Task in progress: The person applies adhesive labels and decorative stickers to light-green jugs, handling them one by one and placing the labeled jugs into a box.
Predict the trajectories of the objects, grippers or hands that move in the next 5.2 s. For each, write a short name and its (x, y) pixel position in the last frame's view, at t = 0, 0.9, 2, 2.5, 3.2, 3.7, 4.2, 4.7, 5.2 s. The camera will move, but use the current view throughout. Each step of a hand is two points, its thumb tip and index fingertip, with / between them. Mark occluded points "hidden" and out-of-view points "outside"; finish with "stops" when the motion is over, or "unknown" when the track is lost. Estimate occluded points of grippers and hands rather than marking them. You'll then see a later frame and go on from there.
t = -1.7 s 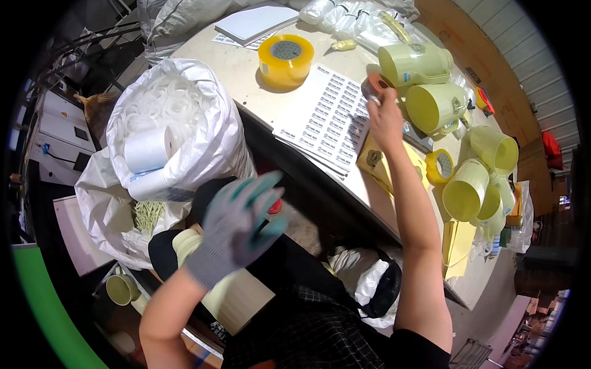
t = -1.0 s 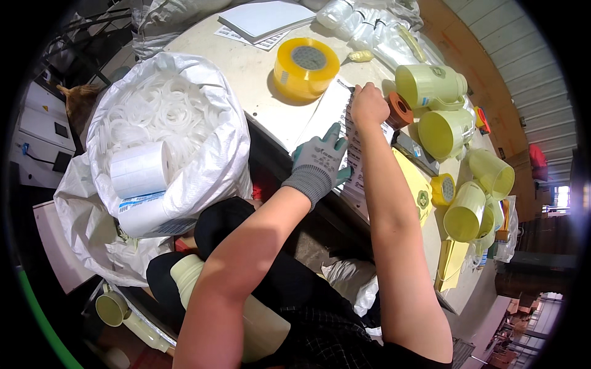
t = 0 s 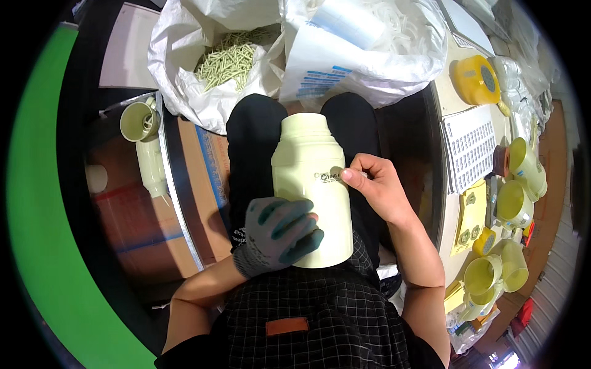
light-green jug: (311, 189) (322, 192) (306, 194) (287, 186) (315, 158) (315, 158) (316, 191) (311, 187) (311, 191)
small utility knife: (358, 174) (338, 178) (342, 195) (458, 254) (469, 252) (491, 267) (446, 234) (330, 235) (333, 223)
clear label with black text: (328, 176) (324, 188) (291, 180) hidden hidden hidden hidden hidden hidden
green flower sticker: hidden hidden hidden (465, 236) (457, 233) (497, 251) (430, 193) (311, 210) (311, 207)
left hand: (316, 233)/(320, 223) (330, 238)/(327, 233) (270, 155)/(260, 125) (312, 100)/(312, 74) (440, 232)/(463, 225) (443, 235)/(463, 226) (320, 288)/(339, 241) (305, 247)/(299, 228) (301, 240)/(295, 233)
right hand: (338, 173)/(354, 185) (330, 187)/(353, 192) (323, 189)/(341, 186) (461, 239)/(455, 240) (457, 241)/(462, 243) (492, 264)/(495, 254) (420, 221)/(429, 203) (327, 234)/(313, 221) (333, 226)/(314, 218)

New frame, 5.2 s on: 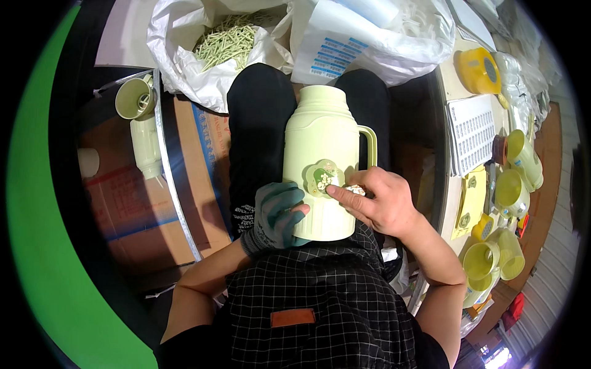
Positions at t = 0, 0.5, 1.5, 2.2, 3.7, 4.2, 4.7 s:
light-green jug: (321, 163) (323, 163) (520, 100) hidden (515, 105) stops
light-green jug: (147, 145) (147, 145) (147, 145) (149, 152) (312, 149) (214, 16) (317, 160)
small utility knife: (353, 191) (358, 192) hidden hidden (485, 180) stops
left hand: (309, 216)/(306, 206) (311, 208)/(319, 202) (274, 133)/(261, 110) (154, 131)/(136, 124) (298, 178)/(288, 155) (232, 68)/(158, 33) (322, 190)/(299, 128)
right hand: (345, 200)/(328, 188) (363, 201)/(352, 172) (507, 129)/(514, 122) (426, 107)/(447, 90) (280, 184)/(300, 126) (269, 74)/(269, 28) (413, 29)/(412, 27)

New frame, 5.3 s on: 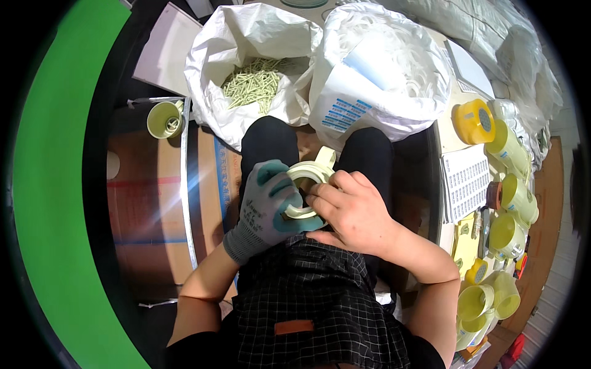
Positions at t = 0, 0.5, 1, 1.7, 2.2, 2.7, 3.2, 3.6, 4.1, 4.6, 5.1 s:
light-green jug: (309, 187) (314, 188) (317, 190) (325, 200) (333, 221) (327, 226) (332, 229) (326, 200) (322, 199) (298, 198) (314, 185)
translucent white plastic ring: (306, 189) (312, 188) (313, 195) (322, 207) hidden hidden hidden hidden hidden hidden hidden
blue barcode label: hidden hidden hidden hidden hidden hidden (321, 125) (287, 171) (286, 167) hidden hidden
left hand: (309, 215)/(296, 194) (304, 187)/(299, 171) (301, 190)/(297, 182) (316, 192)/(316, 178) (337, 113)/(323, 75) (340, 110)/(343, 95) (319, 121)/(318, 113) (271, 174)/(273, 172) (264, 189)/(245, 167) (277, 202)/(269, 179) (304, 179)/(300, 148)
right hand: (318, 232)/(317, 202) (315, 227)/(325, 211) (313, 231)/(324, 215) (317, 239)/(338, 220) (358, 266)/(376, 234) (358, 276)/(375, 225) (368, 269)/(381, 221) (335, 259)/(368, 217) (350, 258)/(376, 211) (304, 133)/(322, 146) (473, 216)/(476, 213)

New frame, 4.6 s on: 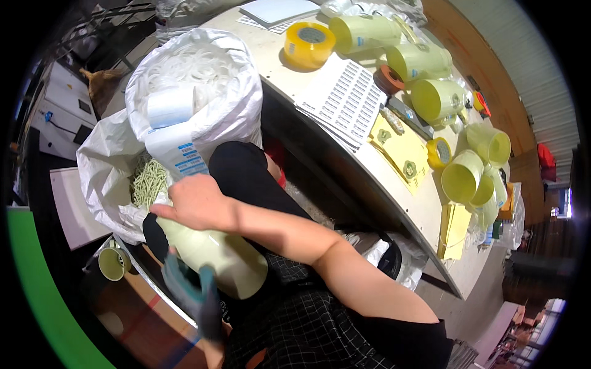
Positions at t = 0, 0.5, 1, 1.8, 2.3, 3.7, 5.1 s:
light-green jug: (214, 249) (217, 230) (219, 229) (219, 229) (218, 221) (213, 223) (262, 191)
small utility knife: (392, 121) (388, 111) (340, 111) (325, 106) (249, 177) (227, 196) (425, 171)
clear label with black text: hidden hidden (328, 112) (315, 110) (236, 194) (214, 219) hidden
left hand: (199, 267)/(181, 256) (199, 237)/(172, 222) (325, 169)/(325, 135) (320, 165)/(316, 139) (262, 251)/(246, 236) (189, 224)/(168, 206) (393, 178)/(405, 154)
right hand: (161, 212)/(189, 203) (387, 116)/(387, 110) (339, 106)/(347, 109) (314, 107)/(331, 110) (240, 187)/(258, 178) (215, 219)/(231, 192) (417, 167)/(423, 172)

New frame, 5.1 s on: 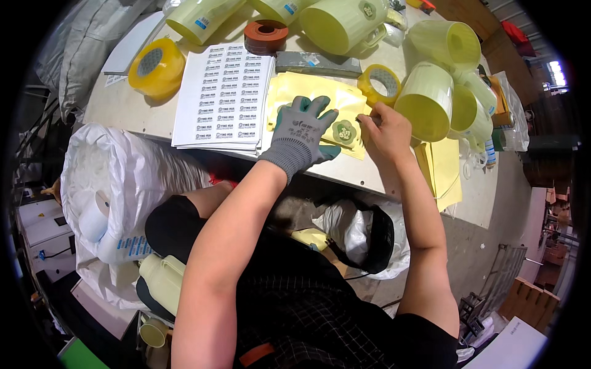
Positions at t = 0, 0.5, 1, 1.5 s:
light-green jug: (166, 281) (166, 281) (159, 310) (167, 322)
small utility knife: (371, 118) (353, 142) (230, 214) (176, 286)
green flower sticker: (344, 132) (332, 142) (228, 241) (190, 301)
left hand: (331, 149)/(333, 112) (327, 153)/(333, 109) (244, 305)/(222, 287) (231, 316)/(202, 321)
right hand: (357, 119)/(370, 119) (343, 149)/(368, 136) (217, 234)/(237, 213) (177, 301)/(182, 281)

